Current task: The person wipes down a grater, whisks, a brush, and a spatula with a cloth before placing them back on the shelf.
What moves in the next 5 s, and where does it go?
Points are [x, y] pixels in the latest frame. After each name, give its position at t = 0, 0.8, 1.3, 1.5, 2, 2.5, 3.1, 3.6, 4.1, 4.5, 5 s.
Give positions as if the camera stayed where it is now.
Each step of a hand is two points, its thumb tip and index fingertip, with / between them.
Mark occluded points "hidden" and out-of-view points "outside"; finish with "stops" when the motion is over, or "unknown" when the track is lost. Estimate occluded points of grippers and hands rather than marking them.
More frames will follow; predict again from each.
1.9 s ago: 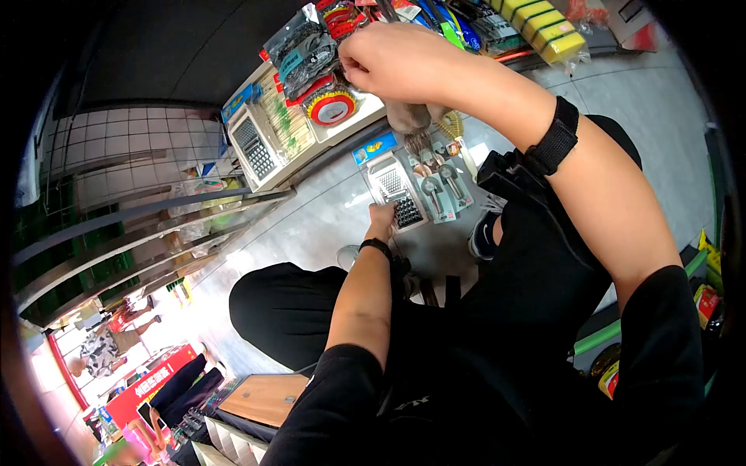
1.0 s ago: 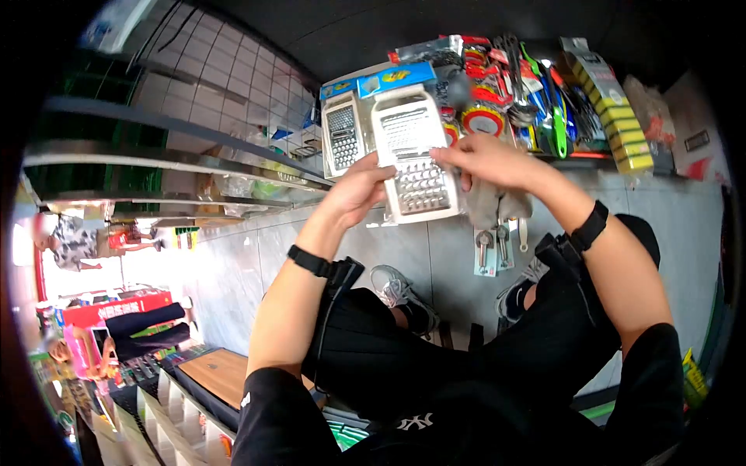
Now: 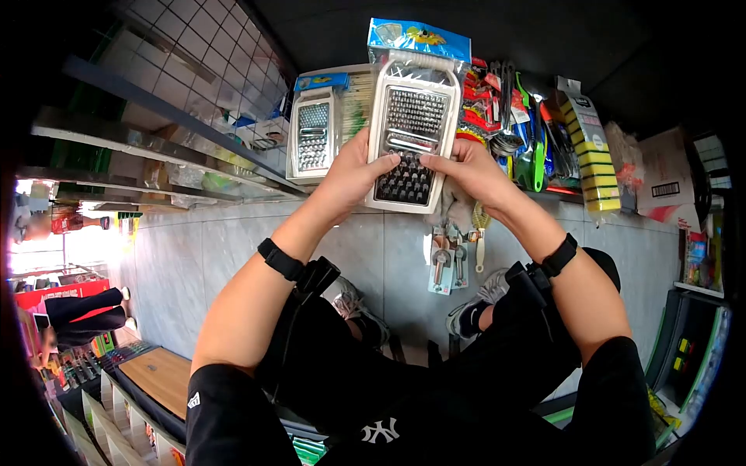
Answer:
packaged white grater with blue header: [414, 122] [408, 130] [310, 109] [310, 112] [316, 116] [314, 114] [317, 113] [299, 128] stops
gray cleaning cloth: [455, 210] [454, 215] [442, 220] [432, 218] [448, 224] [448, 229] [445, 206] [425, 176] [343, 165] [318, 157] [341, 149]
left hand: [403, 153]/[402, 135] [434, 197]/[380, 121] [335, 144]/[276, 120] [331, 149]/[279, 120] [337, 155]/[289, 124] [339, 149]/[288, 128] [344, 126]/[307, 104] [429, 205]/[423, 181] [343, 140]/[359, 124] [298, 112]/[328, 104] [334, 110]/[353, 99]
right hand: [424, 159]/[419, 160] [422, 157]/[419, 161] [423, 185]/[424, 189] [428, 187]/[430, 190] [436, 188]/[436, 191] [436, 194]/[435, 197] [439, 181]/[432, 174] [458, 150]/[451, 152] [450, 252]/[462, 252] [427, 274]/[464, 259] [433, 267]/[471, 257]

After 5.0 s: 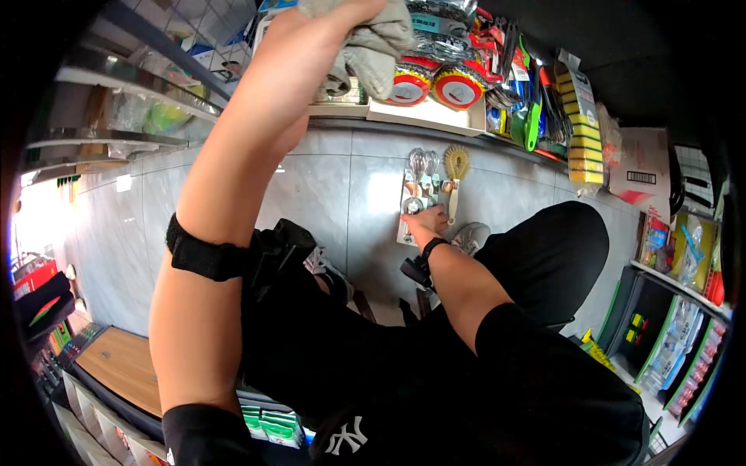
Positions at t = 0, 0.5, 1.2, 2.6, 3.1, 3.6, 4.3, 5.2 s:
gray cleaning cloth: [371, 49] [401, 41] [366, 83] [434, 164] [427, 178] [436, 173] [434, 194] [435, 207]
bunch of metal whisks on light blue cards: [421, 193] [419, 192] [408, 200] [506, 45] [502, 57] [499, 56] [537, 117] [532, 119]
left hand: outside [423, 0]/outside [375, 11]/[384, 26] [466, 81]/[462, 78] [485, 111]/[470, 92] [498, 129]/[477, 91] [475, 102]/[466, 115] [476, 134]/[473, 144]
right hand: [404, 216]/[445, 209] [401, 214]/[434, 208] [399, 218]/[427, 206] [513, 102]/[513, 50] [498, 112]/[501, 69] [499, 121]/[499, 68] [546, 94]/[524, 76] [518, 109]/[509, 76]

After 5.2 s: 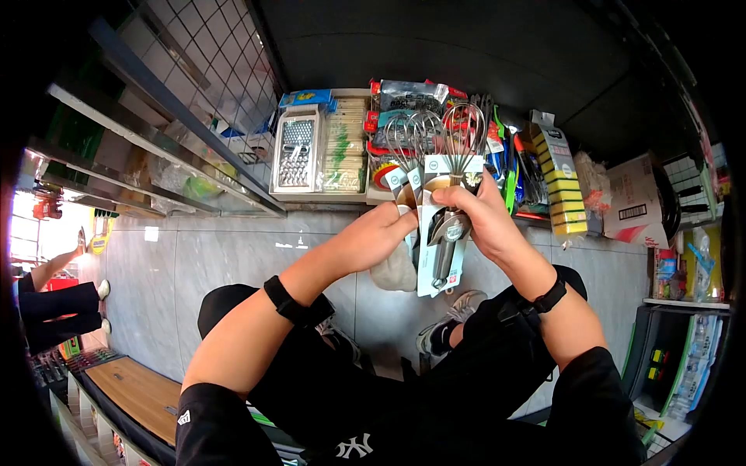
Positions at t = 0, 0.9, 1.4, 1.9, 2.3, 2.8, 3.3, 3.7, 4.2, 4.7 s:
gray cleaning cloth: [394, 269] [394, 259] [390, 263] [390, 265] [388, 274] [390, 264] [377, 254] [344, 291] [346, 263] [358, 263]
bunch of metal whisks on light blue cards: [436, 198] [444, 195] [438, 200] [428, 204] [429, 214] [431, 208] [418, 196] [420, 172] [343, 157] [346, 151]
left hand: [417, 214]/[424, 220] [412, 200]/[424, 195] [415, 207]/[427, 203] [413, 214]/[425, 217] [418, 220]/[432, 206] [434, 217]/[436, 204] [416, 184]/[416, 189] [414, 268]/[381, 269] [397, 304]/[394, 291] [399, 302]/[411, 290]
right hand: [439, 191]/[436, 165] [480, 167]/[468, 149] [457, 168]/[445, 153] [443, 179]/[436, 164] [438, 180]/[432, 160] [439, 180]/[438, 153] [435, 189]/[418, 185] [437, 151]/[418, 159] [341, 139]/[340, 148] [344, 132]/[349, 138]

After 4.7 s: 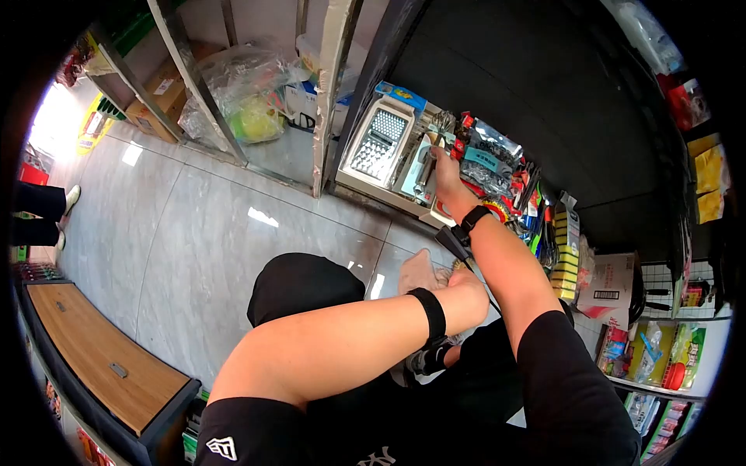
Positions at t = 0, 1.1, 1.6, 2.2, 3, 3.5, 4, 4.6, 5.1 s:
gray cleaning cloth: [420, 273] [417, 272] [414, 273] [477, 287] [624, 316] [617, 336] [626, 323] [638, 261] [587, 236]
yellow-bristled brush with white handle: [521, 308] [521, 308] [521, 308] [521, 308] [521, 308] [468, 290] [459, 285] [596, 242] [600, 174]
left hand: [455, 319]/[461, 310] [455, 318]/[462, 310] [450, 314]/[459, 307] [528, 269]/[519, 265] [522, 292]/[516, 289] [459, 308]/[449, 305] [454, 302]/[444, 296] [562, 269]/[563, 255] [567, 221]/[564, 211]
right hand: [434, 147]/[430, 153] [411, 159]/[433, 137] [411, 166]/[429, 144] [524, 237]/[495, 241] [661, 283]/[650, 264] [647, 305]/[640, 296] [642, 302]/[639, 297] [649, 269]/[639, 252] [608, 228]/[584, 211]

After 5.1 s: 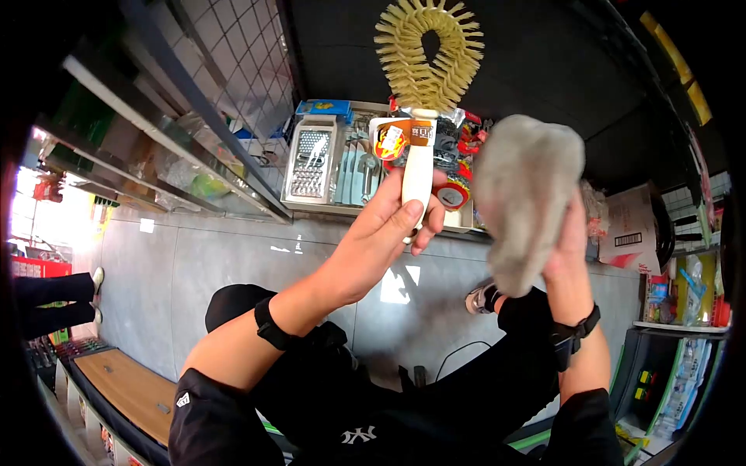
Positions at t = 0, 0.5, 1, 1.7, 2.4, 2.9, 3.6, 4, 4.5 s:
gray cleaning cloth: [525, 192] [474, 201] [483, 219] [487, 252] [497, 242] [493, 231] [511, 212] [499, 228] [501, 234]
yellow-bristled brush with white handle: [423, 116] [465, 158] [473, 156] [448, 185] [450, 174] [428, 175] [380, 140] [403, 179] [389, 190]
left hand: [425, 198]/[442, 181] [449, 251]/[456, 231] [457, 240]/[471, 237] [432, 160]/[431, 153] [420, 160]/[433, 147] [458, 189]/[461, 195] [391, 132]/[413, 139] [458, 199]/[464, 199] [462, 211]/[464, 204]
right hand: [554, 172]/[511, 161] [453, 201]/[454, 199] [480, 207]/[460, 204] [476, 226]/[464, 248] [500, 206]/[470, 234] [486, 213]/[474, 229] [535, 204]/[506, 205] [486, 229]/[486, 221] [511, 191]/[489, 212]

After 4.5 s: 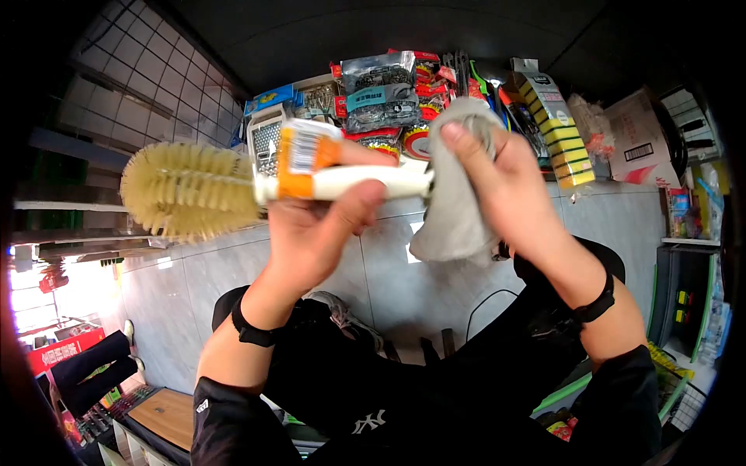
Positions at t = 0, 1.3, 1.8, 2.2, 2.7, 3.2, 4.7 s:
gray cleaning cloth: [457, 186] [449, 172] [466, 156] [465, 151] [509, 122] [451, 159] [499, 120]
yellow-bristled brush with white handle: [274, 186] [288, 160] [330, 172] [309, 162] [270, 146] [289, 174] [257, 155]
left hand: [376, 177]/[384, 165] [358, 149]/[380, 150] [349, 141]/[385, 177] [322, 130]/[372, 162] [283, 124]/[315, 138] [355, 142]/[359, 143] [332, 141]/[319, 111]
right hand: [449, 126]/[438, 161] [429, 189]/[440, 185] [435, 190]/[440, 170] [435, 189]/[440, 170] [483, 144]/[480, 117] [426, 209]/[412, 176] [510, 106]/[481, 83]

